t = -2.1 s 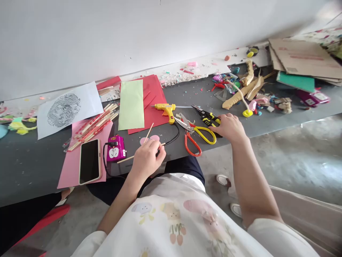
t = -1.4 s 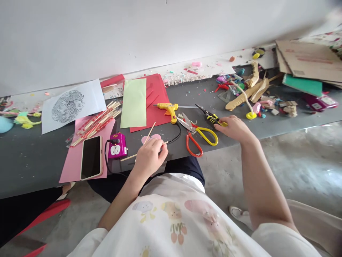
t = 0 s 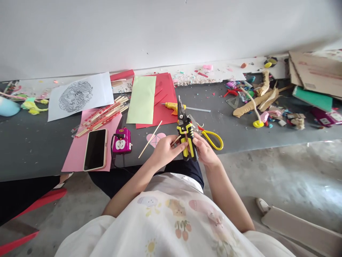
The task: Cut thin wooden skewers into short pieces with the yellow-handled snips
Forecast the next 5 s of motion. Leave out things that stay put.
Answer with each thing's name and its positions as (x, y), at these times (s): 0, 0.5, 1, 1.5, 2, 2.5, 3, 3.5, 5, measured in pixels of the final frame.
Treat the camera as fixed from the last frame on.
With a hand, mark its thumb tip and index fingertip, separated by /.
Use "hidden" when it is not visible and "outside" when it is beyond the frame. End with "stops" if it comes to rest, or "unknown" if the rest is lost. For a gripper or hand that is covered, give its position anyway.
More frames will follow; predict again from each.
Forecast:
yellow and black snips: (185, 131) (182, 133) (180, 131) (183, 131) (181, 132) (186, 135) (184, 147) (184, 148) (175, 142)
thin wooden skewer: (162, 151) (161, 153) (161, 156) (159, 154) (161, 153) (151, 147) (150, 145) (149, 144) (139, 125)
left hand: (187, 143)/(179, 149) (182, 146)/(175, 151) (178, 145)/(173, 148) (172, 146)/(169, 149) (175, 144)/(172, 147) (158, 136)/(165, 138) (160, 135)/(165, 138) (161, 136)/(166, 139) (188, 164)/(175, 136)
right hand: (192, 137)/(182, 134) (188, 142)/(178, 139) (180, 140)/(180, 148) (188, 142)/(192, 151) (190, 135)/(182, 143) (189, 146)/(183, 146) (188, 163)/(191, 163) (187, 165)/(190, 164) (176, 148)/(174, 152)

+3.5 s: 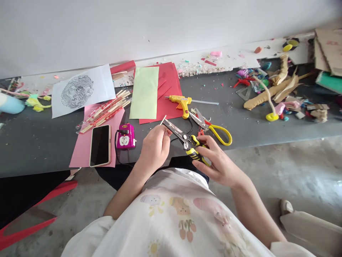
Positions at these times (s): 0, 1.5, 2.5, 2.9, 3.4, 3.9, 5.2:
yellow and black snips: (190, 144) (180, 138) (180, 132) (178, 138) (176, 145) (174, 145) (179, 143)
thin wooden skewer: (153, 141) (142, 121) (147, 109) (139, 128) (137, 136) (136, 138) (143, 143)
left hand: (165, 132)/(171, 135) (195, 161)/(180, 132) (191, 160)/(165, 128) (165, 132)/(166, 118) (157, 128)/(156, 131) (156, 129)/(155, 133) (155, 135)/(157, 137)
right hand: (194, 162)/(197, 161) (182, 144)/(179, 149) (171, 144)/(171, 141) (173, 148)/(174, 145) (173, 155)/(173, 154) (172, 155)/(172, 155) (180, 151)/(180, 143)

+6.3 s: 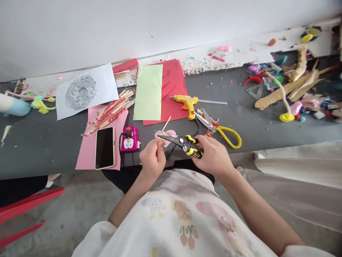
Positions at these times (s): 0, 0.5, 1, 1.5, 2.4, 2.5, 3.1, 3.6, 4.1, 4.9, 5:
yellow and black snips: (188, 146) (190, 148) (188, 145) (187, 136) (182, 134) (182, 134) (185, 138) (190, 142) (193, 139) (190, 143) (189, 144)
thin wooden skewer: (150, 152) (149, 151) (151, 151) (154, 145) (152, 129) (152, 129) (149, 135) (150, 137) (148, 138) stops
left hand: (160, 144)/(164, 144) (159, 146)/(164, 148) (160, 144)/(164, 150) (161, 140)/(160, 140) (186, 145)/(185, 153) (187, 145)/(186, 152) (164, 128)/(165, 124) (163, 130)/(167, 127) (163, 133)/(166, 128) stops
right hand: (194, 153)/(194, 143) (197, 156)/(196, 147) (192, 154)/(193, 141) (190, 146)/(195, 135) (183, 148)/(190, 136) (183, 148)/(191, 136) (185, 150)/(188, 141) (192, 156)/(184, 149) (198, 157)/(189, 152) (191, 155)/(187, 155) (189, 157)/(187, 155)

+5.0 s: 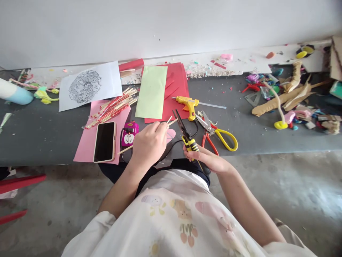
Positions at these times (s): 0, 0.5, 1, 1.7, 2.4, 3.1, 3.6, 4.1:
yellow and black snips: (189, 142) (186, 144) (190, 133) (184, 146) (185, 150) (187, 144) (188, 145) (188, 147)
thin wooden skewer: (149, 136) (146, 134) (152, 113) (151, 137) (150, 142) (152, 145) (153, 145) (154, 147)
left hand: (164, 130)/(167, 127) (163, 129)/(166, 127) (184, 150)/(177, 140) (168, 140)/(168, 133) (161, 138)/(164, 140) (159, 139)/(162, 142) (160, 140)/(164, 141) (162, 141)/(166, 142)
right hand: (188, 155)/(185, 153) (183, 161)/(183, 154) (181, 148)/(183, 143) (187, 159)/(189, 150) (192, 164)/(197, 156) (193, 152)/(195, 137) (194, 151)/(195, 138) (194, 154)/(195, 141)

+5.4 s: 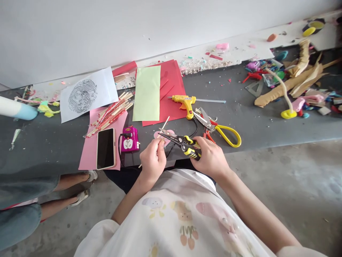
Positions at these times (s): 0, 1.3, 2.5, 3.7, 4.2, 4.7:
yellow and black snips: (186, 146) (187, 146) (184, 133) (180, 134) (194, 135) (198, 135)
thin wooden skewer: (150, 152) (151, 150) (148, 126) (155, 128) stops
left hand: (161, 143)/(164, 143) (161, 143)/(167, 143) (173, 145)/(174, 147) (187, 146)/(187, 151) (202, 156)/(196, 157) (204, 157)/(201, 154)
right hand: (194, 155)/(191, 143) (190, 156)/(190, 140) (180, 146)/(186, 136) (183, 140)/(185, 142) (194, 144)/(191, 144) (198, 146)/(194, 150)

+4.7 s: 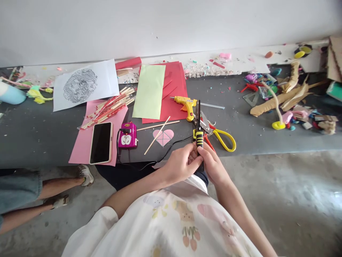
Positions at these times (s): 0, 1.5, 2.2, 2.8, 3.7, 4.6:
yellow and black snips: (199, 136) (201, 147) (194, 147) (192, 149) (194, 154) (187, 156)
thin wooden skewer: (158, 126) (156, 122) (147, 141) (146, 151) (148, 152) (143, 152)
left hand: (203, 158)/(200, 155) (164, 120)/(163, 122) (161, 138)/(163, 137) (161, 143)/(163, 142) (160, 146)/(164, 144) (162, 144)/(161, 146)
right hand: (198, 147)/(193, 151) (199, 162)/(196, 162) (194, 165)/(192, 160) (194, 167)/(191, 161) (200, 170)/(197, 172) (188, 173)/(181, 161)

